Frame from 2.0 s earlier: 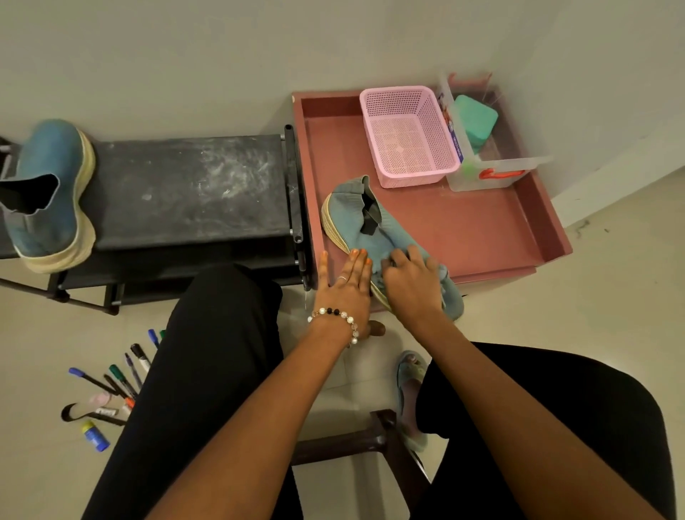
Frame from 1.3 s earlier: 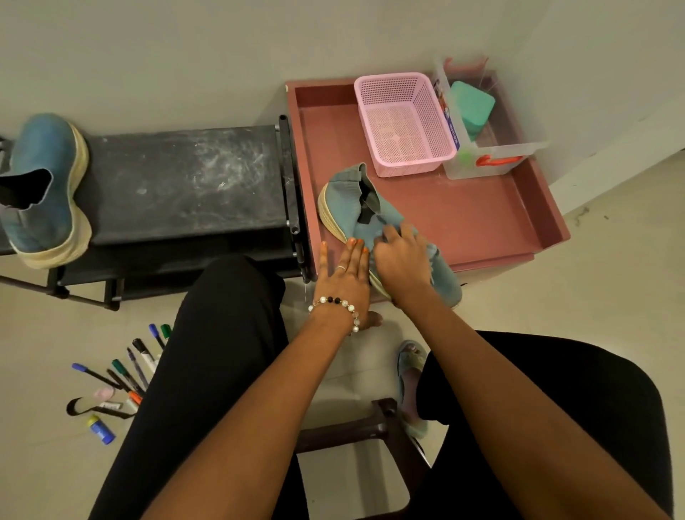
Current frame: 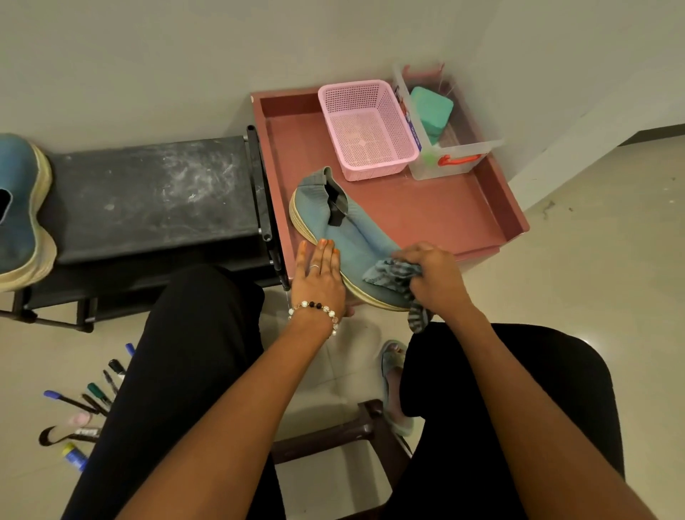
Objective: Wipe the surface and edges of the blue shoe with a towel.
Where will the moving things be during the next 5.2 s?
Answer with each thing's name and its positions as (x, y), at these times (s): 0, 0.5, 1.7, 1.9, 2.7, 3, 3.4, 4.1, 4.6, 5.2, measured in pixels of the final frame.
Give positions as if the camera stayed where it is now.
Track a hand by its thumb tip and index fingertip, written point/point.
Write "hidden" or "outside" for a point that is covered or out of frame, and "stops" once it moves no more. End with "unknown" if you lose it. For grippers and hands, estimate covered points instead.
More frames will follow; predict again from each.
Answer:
blue slip-on shoe: (351, 238) (338, 224) (328, 219) stops
blue striped towel: (400, 283) (372, 274) (338, 264) (345, 273) (344, 278) (340, 256) (358, 286) (368, 291) (365, 292) (351, 286)
left hand: (357, 301)/(333, 240) (342, 261)/(319, 217) (345, 277)/(321, 225) (345, 279)/(321, 226) (341, 278)/(320, 225) (352, 281)/(319, 225) (347, 281)/(319, 224) (347, 282)/(319, 224) (347, 283)/(320, 224) (341, 277)/(319, 224)
right hand: (423, 277)/(394, 253) (381, 260)/(373, 248) (341, 274)/(335, 245) (351, 285)/(347, 273) (361, 277)/(353, 272) (344, 246)/(334, 237) (363, 281)/(354, 273) (377, 295)/(360, 283) (367, 293)/(354, 288) (357, 286)/(343, 276)

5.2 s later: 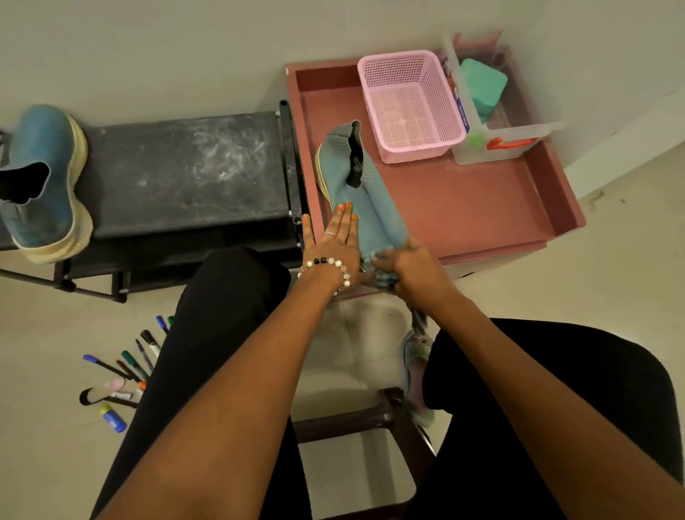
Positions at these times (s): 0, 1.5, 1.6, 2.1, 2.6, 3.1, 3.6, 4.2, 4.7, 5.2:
blue striped towel: (383, 276) (377, 245) (365, 215) (385, 275) (459, 263) (408, 270) (398, 265) (383, 226) (378, 215) (385, 251)
left hand: (373, 266)/(352, 209) (384, 274)/(353, 210) (385, 274)/(354, 211) (370, 263)/(354, 207) (387, 270)/(368, 216) (381, 268)/(379, 227) (374, 267)/(377, 228) (380, 258)/(373, 227) (374, 260)/(372, 225) (372, 251)/(367, 219)
right hand: (390, 276)/(374, 265) (382, 252)/(382, 245) (370, 221)/(367, 223) (394, 288)/(374, 263) (456, 246)/(467, 235) (413, 277)/(401, 258) (412, 259)/(400, 243) (394, 238)/(391, 232) (393, 231)/(389, 226) (387, 243)/(376, 239)

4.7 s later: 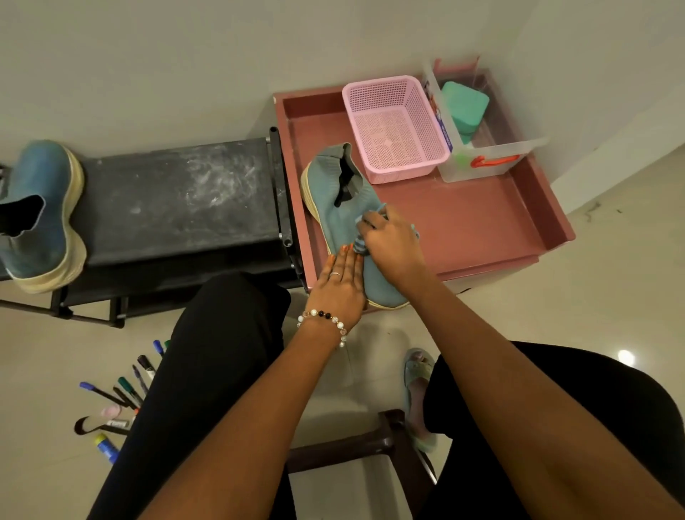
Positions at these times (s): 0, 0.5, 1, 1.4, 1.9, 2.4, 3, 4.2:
blue striped towel: (366, 236) (373, 272) (344, 213) (373, 274) (359, 239) (357, 230) (355, 240) (352, 238)
left hand: (360, 282)/(359, 246) (359, 272)/(354, 240) (375, 295)/(351, 247) (361, 278)/(351, 244) (366, 286)/(350, 254) (374, 290)/(351, 244) (366, 281)/(352, 243) (329, 248)/(338, 217)
right hand: (381, 251)/(377, 246) (374, 263)/(364, 259) (353, 211)/(344, 200) (381, 273)/(365, 263) (366, 239)/(359, 233) (371, 231)/(351, 217) (365, 245)/(354, 230) (369, 252)/(357, 224)

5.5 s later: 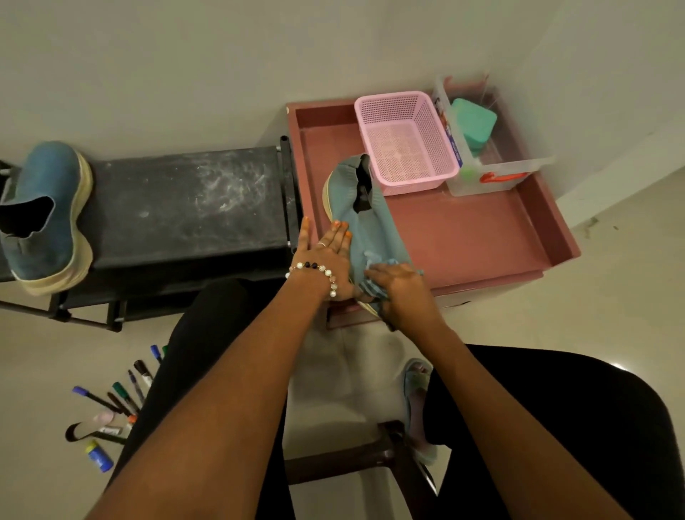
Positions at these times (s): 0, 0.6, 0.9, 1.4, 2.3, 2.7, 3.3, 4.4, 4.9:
blue striped towel: (378, 282) (360, 229) (382, 294) (373, 267) (428, 328) (446, 276) (392, 272) (386, 249) (396, 284)
left hand: (370, 287)/(349, 225) (378, 296)/(347, 228) (375, 293)/(348, 226) (376, 298)/(347, 227) (378, 297)/(346, 227) (383, 294)/(378, 239) (378, 281)/(369, 247) (376, 292)/(366, 248) (374, 296)/(368, 248)
right hand: (381, 303)/(371, 284) (367, 229)/(359, 220) (386, 310)/(374, 293) (382, 274)/(373, 263) (423, 310)/(400, 297) (437, 256)/(441, 242) (402, 285)/(388, 255) (400, 253)/(389, 227) (401, 287)/(402, 274)

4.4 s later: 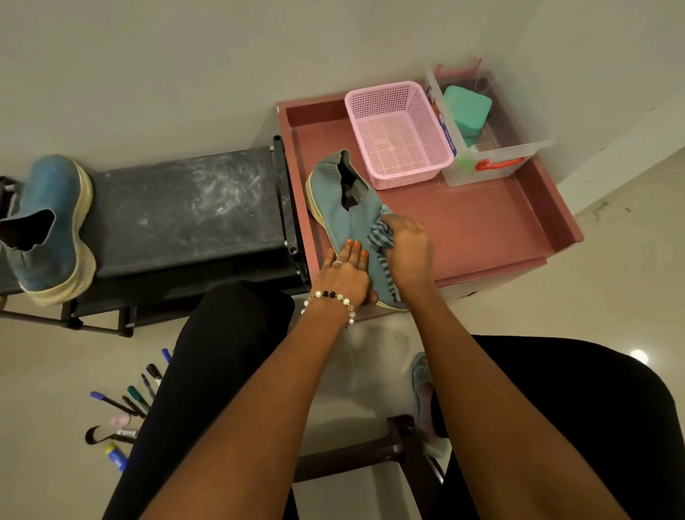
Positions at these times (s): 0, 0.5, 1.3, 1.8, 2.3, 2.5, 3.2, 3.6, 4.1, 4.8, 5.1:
blue slip-on shoe: (356, 228) (361, 227) (364, 234) (366, 233) (365, 263) (372, 284) (422, 238) (423, 238) (425, 231) (428, 231) (425, 237)
blue striped towel: (382, 243) (393, 278) (447, 317) (481, 284) (467, 281) (463, 290) (462, 266) (394, 262) (372, 272) (364, 265) (412, 247)
left hand: (374, 287)/(362, 243) (372, 291)/(365, 243) (367, 291)/(358, 254) (419, 293)/(385, 255) (380, 340)/(364, 297) (366, 383)/(362, 352) (357, 258)/(370, 230) (354, 258)/(359, 226) (353, 260)/(356, 226) (359, 266)/(360, 227) (358, 263)/(359, 226)
right hand: (396, 247)/(384, 221) (398, 281)/(399, 268) (435, 299)/(434, 282) (472, 262)/(479, 248) (455, 259)/(466, 243) (451, 269)/(460, 253) (452, 252)/(456, 229) (404, 278)/(394, 251) (378, 265)/(367, 256) (372, 266)/(366, 253) (429, 254)/(428, 248)

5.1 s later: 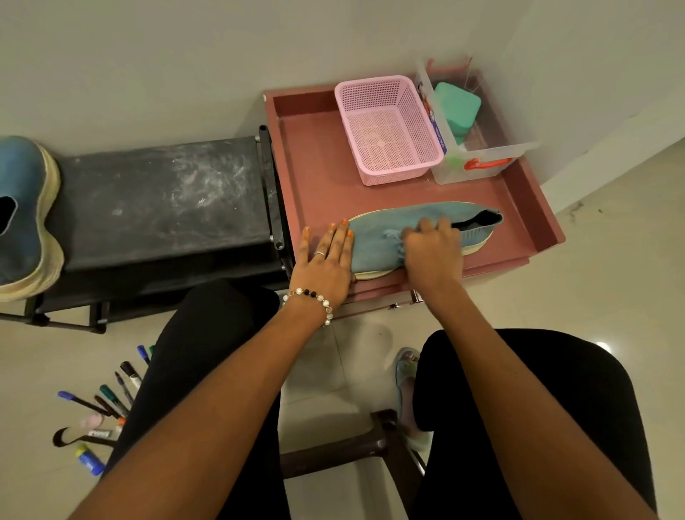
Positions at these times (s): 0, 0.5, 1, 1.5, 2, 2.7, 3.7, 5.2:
blue striped towel: (401, 246) (360, 261) (383, 255) (430, 240) (423, 239) (436, 234) (378, 245) (423, 247)
right hand: (418, 253)/(417, 247) (365, 254)/(361, 248) (388, 245)/(389, 240) (448, 238)/(445, 231) (435, 236)/(432, 229) (448, 236)/(442, 235) (371, 268)/(369, 265) (439, 235)/(417, 223)

